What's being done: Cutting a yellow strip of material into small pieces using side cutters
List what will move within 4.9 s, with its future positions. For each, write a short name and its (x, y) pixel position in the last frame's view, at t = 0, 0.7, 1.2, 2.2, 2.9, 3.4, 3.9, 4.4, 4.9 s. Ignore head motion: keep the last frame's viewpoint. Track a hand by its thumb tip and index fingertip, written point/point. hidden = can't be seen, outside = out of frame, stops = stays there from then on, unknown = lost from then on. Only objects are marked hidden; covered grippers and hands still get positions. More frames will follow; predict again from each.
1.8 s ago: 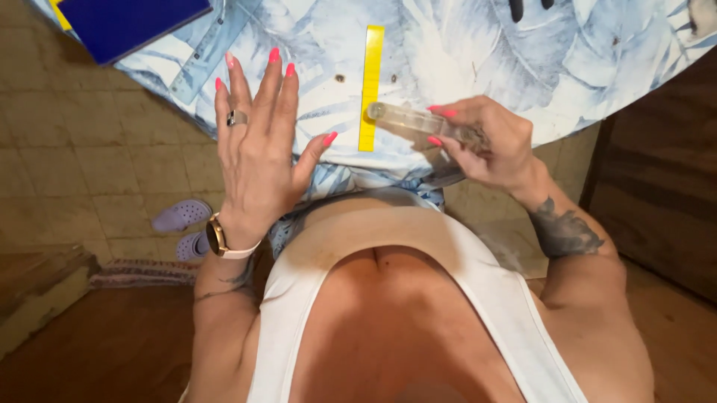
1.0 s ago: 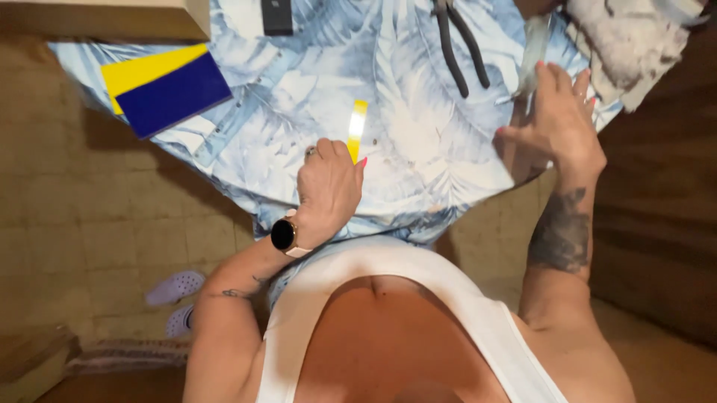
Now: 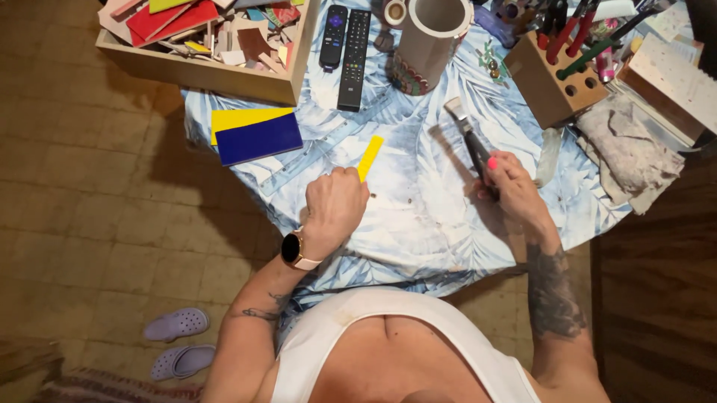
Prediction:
yellow tile strip: (367, 163) (371, 145) (378, 146) (387, 163) stops
black-handled cutting pliers: (473, 142) (450, 150) (447, 147) (443, 159) (444, 161) (445, 164) (442, 166) stops
left hand: (363, 188)/(351, 187) (375, 164)/(371, 161) (381, 167)/(377, 155) (390, 187)/(387, 173) stops
right hand: (488, 163)/(486, 189) (471, 174)/(459, 180) (465, 168)/(463, 183) (458, 177)/(456, 185) (459, 180)/(456, 188) (458, 183)/(459, 191) stops

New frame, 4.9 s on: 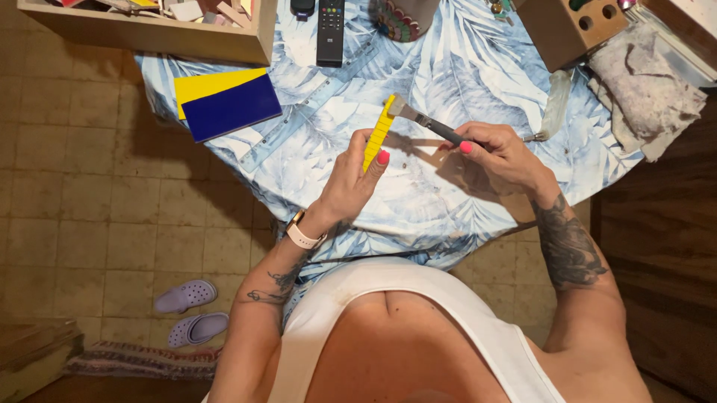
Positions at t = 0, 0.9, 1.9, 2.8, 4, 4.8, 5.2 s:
yellow tile strip: (379, 133) (380, 135) (380, 141) (373, 147) (372, 149) (371, 130) (375, 137)
black-handled cutting pliers: (437, 125) (438, 128) (437, 135) (434, 132) (428, 144) (455, 93) (455, 109)
left hand: (384, 155)/(382, 141) (387, 157)/(383, 142) (388, 159)/(384, 143) (359, 150)/(380, 150) (358, 153)/(380, 148) (358, 136)/(376, 124) (363, 144)/(378, 136)
right hand: (456, 146)/(458, 158) (457, 146)/(459, 158) (456, 153)/(462, 162) (458, 148)/(461, 165) (458, 143)/(436, 158) (472, 115)/(468, 134) (475, 128)/(481, 144)

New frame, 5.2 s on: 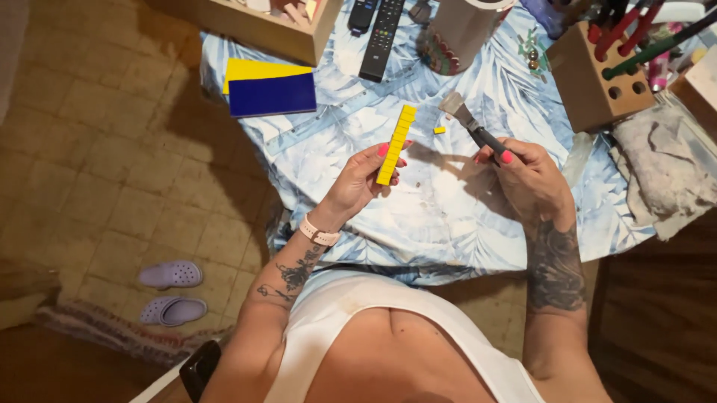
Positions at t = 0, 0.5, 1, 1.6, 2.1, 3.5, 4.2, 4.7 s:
yellow tile strip: (395, 146) (401, 144) (402, 150) (404, 150) stops
black-handled cutting pliers: (477, 132) (476, 136) (472, 144) (469, 144) (465, 145) (472, 147) stops
left hand: (383, 149)/(399, 146) (389, 148)/(403, 144) (391, 154)/(404, 149) (391, 154)/(406, 148) (392, 154)/(405, 149) (388, 164)/(403, 156) stops
right hand: (492, 153)/(495, 171) (492, 157)/(492, 172) (484, 158)/(490, 175) (481, 162)/(489, 177) (478, 162)/(487, 175) (494, 166)/(497, 185) (487, 173)/(484, 184) (485, 173)/(486, 185)

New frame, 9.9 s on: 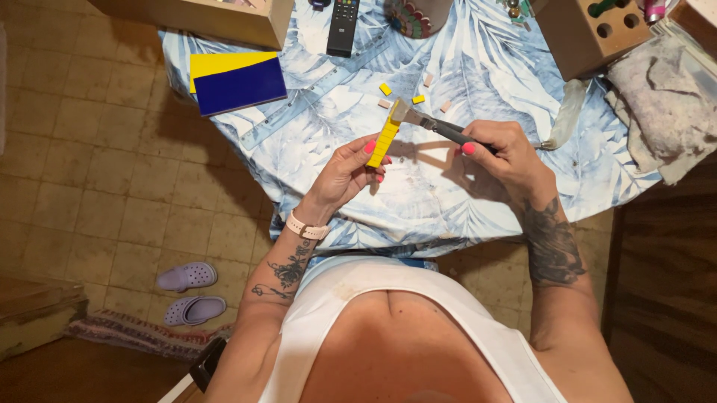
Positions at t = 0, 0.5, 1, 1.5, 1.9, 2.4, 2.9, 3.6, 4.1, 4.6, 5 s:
black-handled cutting pliers: (441, 128) (448, 127) (447, 127) (446, 127) (445, 127) (447, 128) (448, 128) (446, 129) (446, 129) (446, 129) (452, 114)

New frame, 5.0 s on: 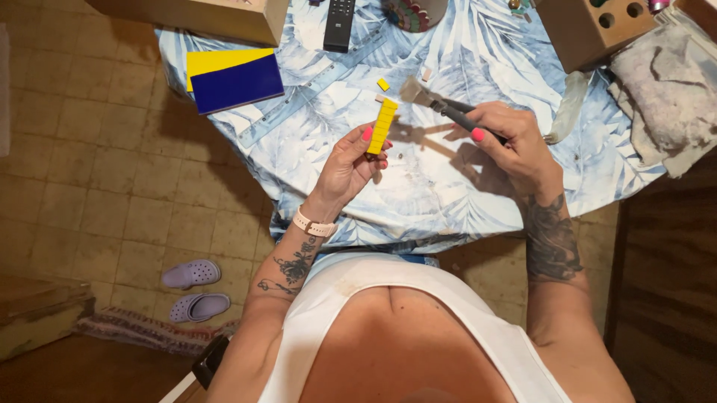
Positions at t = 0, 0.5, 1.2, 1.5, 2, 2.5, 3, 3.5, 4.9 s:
black-handled cutting pliers: (450, 111) (441, 127) (439, 128) (439, 128) (438, 129) (448, 116) (443, 127) (437, 131) (438, 130)
right hand: (470, 134)/(476, 145) (460, 145)/(465, 156) (457, 144)/(465, 158) (457, 145)/(467, 157) (458, 144)/(470, 158) (468, 136)/(473, 150) (463, 145)/(469, 158) (456, 148)/(462, 163) (456, 144)/(466, 156)

